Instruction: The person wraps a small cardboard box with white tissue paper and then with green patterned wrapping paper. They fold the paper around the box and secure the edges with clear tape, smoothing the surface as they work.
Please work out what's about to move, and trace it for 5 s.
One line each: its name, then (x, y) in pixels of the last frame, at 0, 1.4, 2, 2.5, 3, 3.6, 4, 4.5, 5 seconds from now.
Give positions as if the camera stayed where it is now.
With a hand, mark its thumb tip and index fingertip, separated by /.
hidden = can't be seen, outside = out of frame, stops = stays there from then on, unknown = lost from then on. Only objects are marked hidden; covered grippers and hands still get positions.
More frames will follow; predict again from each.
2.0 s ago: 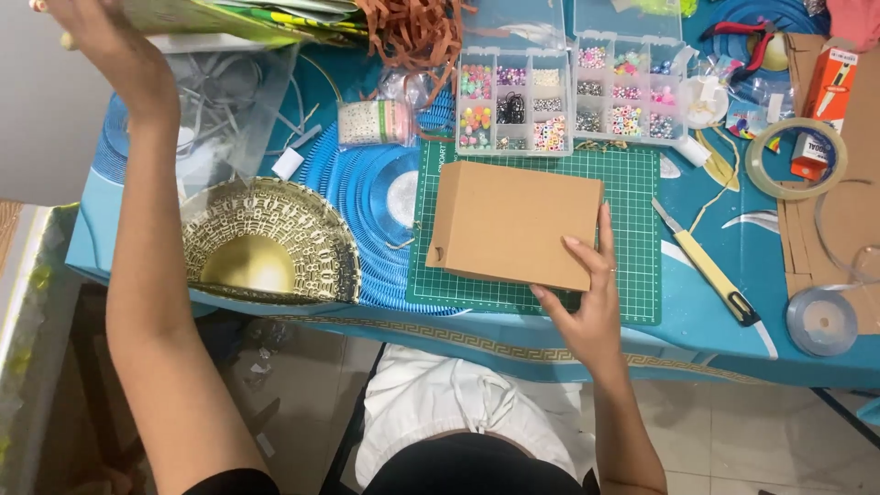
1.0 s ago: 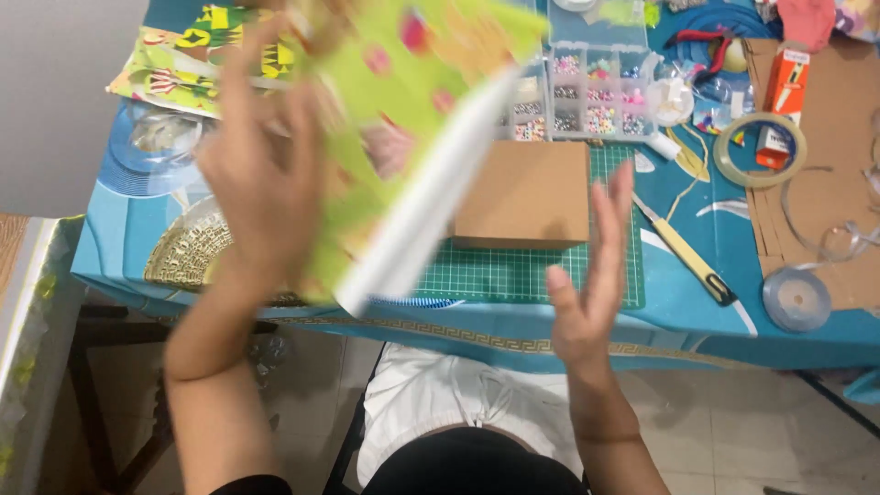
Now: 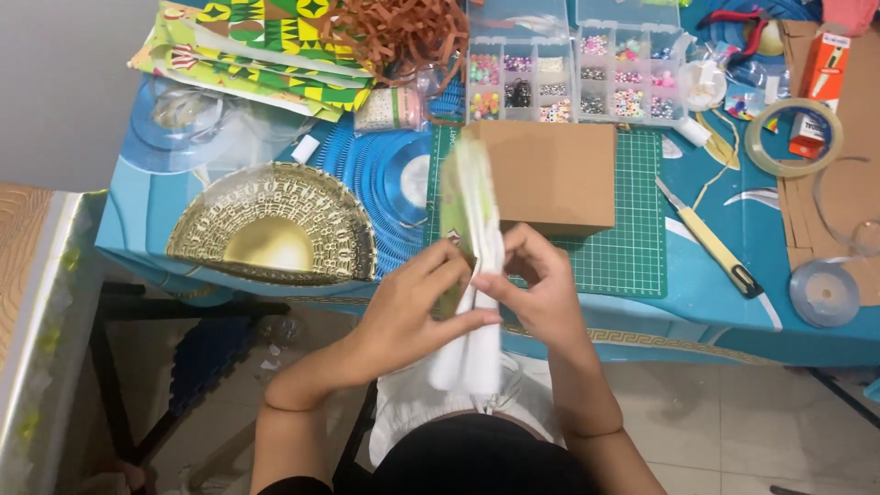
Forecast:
small brown cardboard box: (539, 176) (539, 176) (583, 151) (591, 178) (823, 175) (547, 222) (559, 214) (547, 223) (519, 232)
green circus-print wrapping paper with white back: (470, 261) (389, 190) (384, 214) (397, 214) (473, 202) (520, 196) (530, 194) (507, 203) (494, 215)
left hand: (493, 322)/(464, 294) (255, 168)/(218, 155) (268, 147)/(253, 126) (267, 159)/(239, 142) (353, 98)/(338, 81) (423, 105)/(410, 104) (434, 215)/(427, 205) (453, 273)/(436, 217) (407, 250)/(385, 268)
right hand: (473, 285)/(496, 267) (573, 251)/(579, 238) (637, 217)/(684, 113) (621, 227)/(623, 176) (864, 231)/outside (593, 273)/(574, 224) (599, 266)/(589, 214) (582, 277)/(575, 226) (553, 299)/(544, 236)

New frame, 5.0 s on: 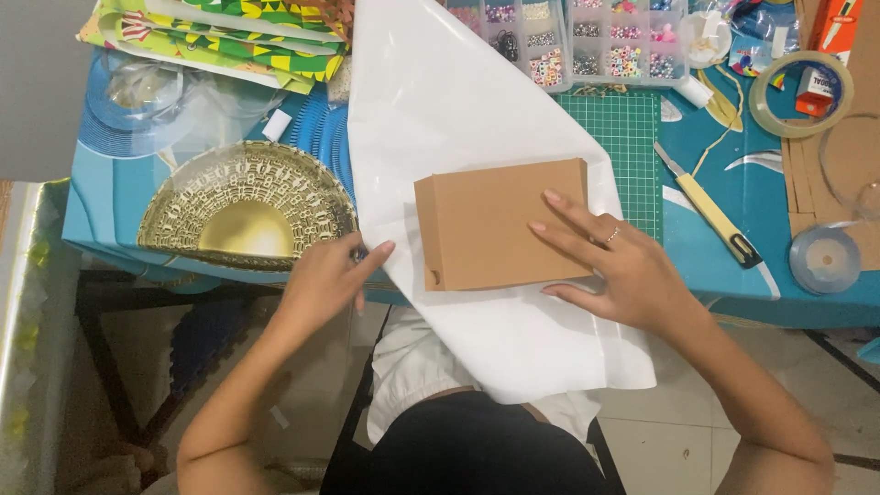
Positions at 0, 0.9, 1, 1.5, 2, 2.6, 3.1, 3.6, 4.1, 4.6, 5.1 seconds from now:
small brown cardboard box: (503, 224) (501, 277) (501, 282) (510, 272) (541, 248) (528, 216) (542, 202) (532, 209) (537, 207) (535, 208) (531, 211)
green circus-print wrapping paper with white back: (481, 199) (485, 218) (486, 203) (500, 196) (531, 187) (528, 190) (535, 194) (531, 193) (541, 188) (531, 187) (533, 191)
left hand: (388, 244)/(368, 261) (463, 335)/(512, 274) (463, 335)/(510, 274) (469, 324)/(520, 265) (491, 295)/(548, 236) (516, 276)/(539, 193) (535, 279)/(553, 175) outside (476, 32)/outside (443, 43)/(420, 34) (428, 137)/(443, 62)
right hand: (541, 291)/(530, 227) (583, 145)/(583, 133) (595, 146)/(582, 101) (645, 200)/(606, 136) (658, 159)/(650, 127) (628, 168)/(637, 141) (595, 240)/(624, 147) (542, 273)/(532, 215) stops

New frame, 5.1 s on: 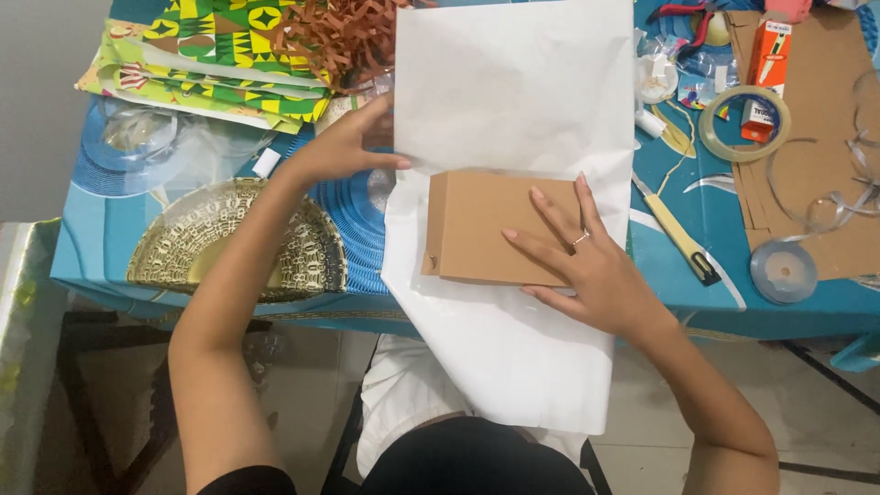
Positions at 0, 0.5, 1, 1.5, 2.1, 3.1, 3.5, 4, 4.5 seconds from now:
small brown cardboard box: (505, 228) (509, 228) (502, 222) (503, 203) (503, 203) (503, 203) (503, 203) (503, 203) (506, 188)
green circus-print wrapping paper with white back: (509, 213) (507, 214) (508, 220) (507, 223) (510, 226) (512, 182) (516, 180) (504, 180) (508, 190)
left hand: (410, 166)/(421, 99) (406, 133)/(387, 137) (422, 199)/(418, 154) (435, 209)/(451, 161) (437, 181)/(424, 170) (410, 98)/(398, 86) (409, 128)/(411, 110) (398, 113)/(370, 76) (474, 321)/(484, 324)
right hand: (526, 287)/(508, 233) (533, 291)/(518, 236) (525, 281)/(510, 231) (628, 178)/(629, 115) (662, 177)/(618, 131) (621, 130)/(654, 128) (631, 112)/(649, 98) (610, 122)/(640, 106) (531, 247)/(505, 226)

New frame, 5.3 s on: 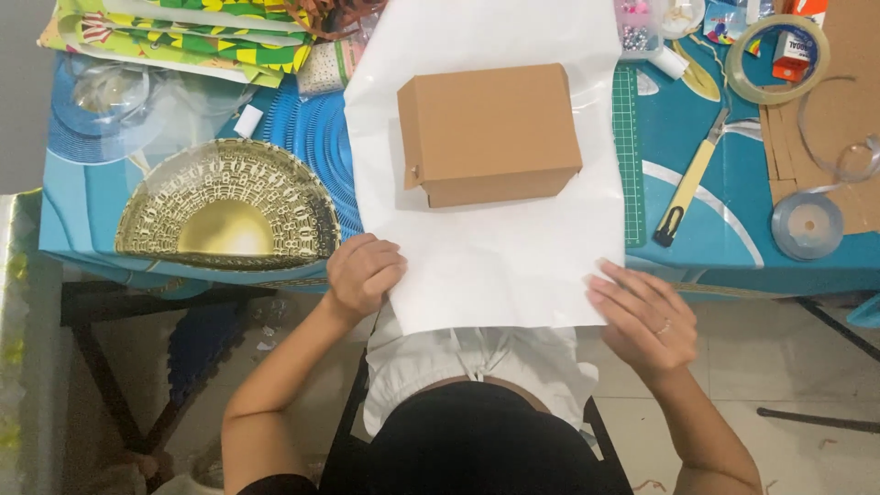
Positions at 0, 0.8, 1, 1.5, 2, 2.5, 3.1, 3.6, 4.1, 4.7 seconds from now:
small brown cardboard box: (490, 135) (500, 179) (499, 181) (489, 157) (502, 193) (506, 176) (501, 171) (504, 171) (512, 173) (504, 181)
green circus-print wrapping paper with white back: (488, 158) (499, 190) (494, 180) (491, 147) (500, 162) (501, 145) (501, 129) (492, 127) stops
left hand: (411, 267)/(402, 271) (397, 259)/(421, 245) (400, 248)/(449, 243) (371, 234)/(417, 226) (434, 244)/(441, 237) (400, 223)/(430, 214) (400, 229)/(398, 204) (364, 228)/(376, 222) (383, 247)/(350, 225) (462, 223)/(433, 179)
right hand: (593, 296)/(577, 302) (659, 287)/(662, 273) (613, 265)/(612, 264) (712, 257)/(666, 245) (628, 287)/(632, 284) (645, 196)/(655, 191) (485, 251)/(471, 211) (497, 248)/(469, 207) (509, 248)/(475, 211) (505, 267)/(461, 220)

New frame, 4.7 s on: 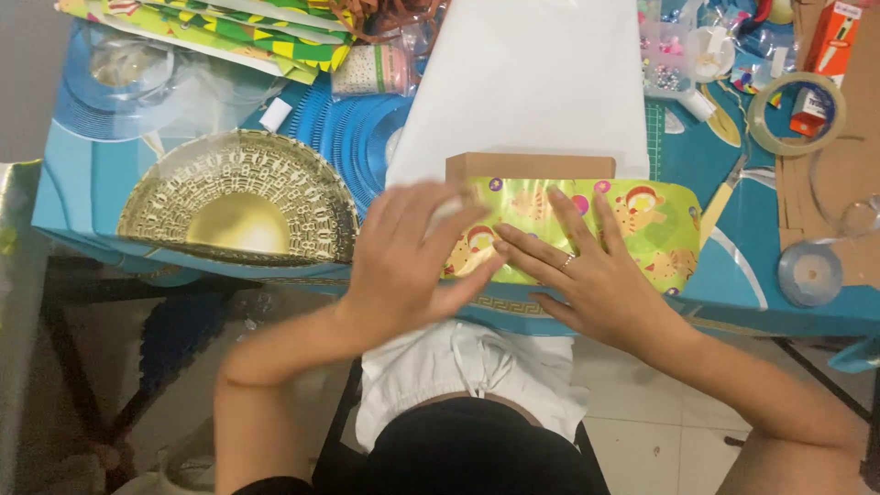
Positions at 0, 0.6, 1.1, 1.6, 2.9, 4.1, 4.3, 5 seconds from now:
small brown cardboard box: (531, 206) (542, 193) (540, 188) (543, 190) (535, 205) (526, 186) (534, 184) (534, 183)
green circus-print wrapping paper with white back: (529, 158) (536, 159) (546, 157) (555, 160) (544, 176) (515, 177) (532, 176) (543, 181)
left hand: (502, 250)/(478, 203) (501, 208)/(499, 172) (505, 211)/(485, 185) (504, 211)/(490, 185) (547, 292)/(581, 201) (564, 277)/(593, 214) (561, 255)/(596, 206) (453, 67)/(454, 52)
right hand: (527, 293)/(494, 245) (615, 84)/(600, 51) (608, 43)/(605, 19) (726, 82)/(737, 65) (692, 196)/(676, 165) (582, 197)/(609, 139) (587, 210)/(574, 194) (561, 233)/(569, 184)

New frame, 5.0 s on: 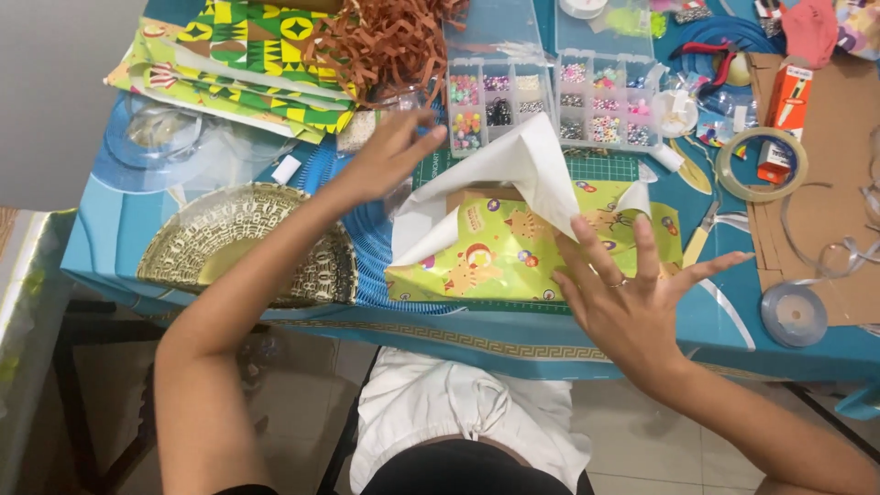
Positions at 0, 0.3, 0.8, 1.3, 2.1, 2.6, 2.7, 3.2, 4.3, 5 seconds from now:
small brown cardboard box: (517, 228) (517, 228) (518, 229) (513, 238) (505, 244) (508, 242) (504, 236) (506, 225) (503, 220) (502, 216)
green circus-print wrapping paper with white back: (525, 227) (528, 226) (532, 231) (529, 233) (523, 235) (517, 226) (516, 227) (514, 222) (508, 222) (504, 219)
left hand: (441, 130)/(445, 117) (444, 161)/(446, 150) (453, 178)/(453, 187) (400, 169)/(413, 123) (459, 152)/(454, 81) (431, 174)/(429, 172) (432, 192)/(450, 182) (436, 237)/(468, 236) (395, 243)/(386, 229) (385, 234)/(406, 232)
right hand: (545, 274)/(548, 229) (546, 275)/(548, 228) (546, 283)/(545, 234) (547, 288)/(540, 235) (540, 292)/(543, 239) (528, 298)/(497, 260) (525, 292)/(492, 255) (508, 250)/(500, 226) (505, 239)/(495, 238) (511, 244)/(491, 240)

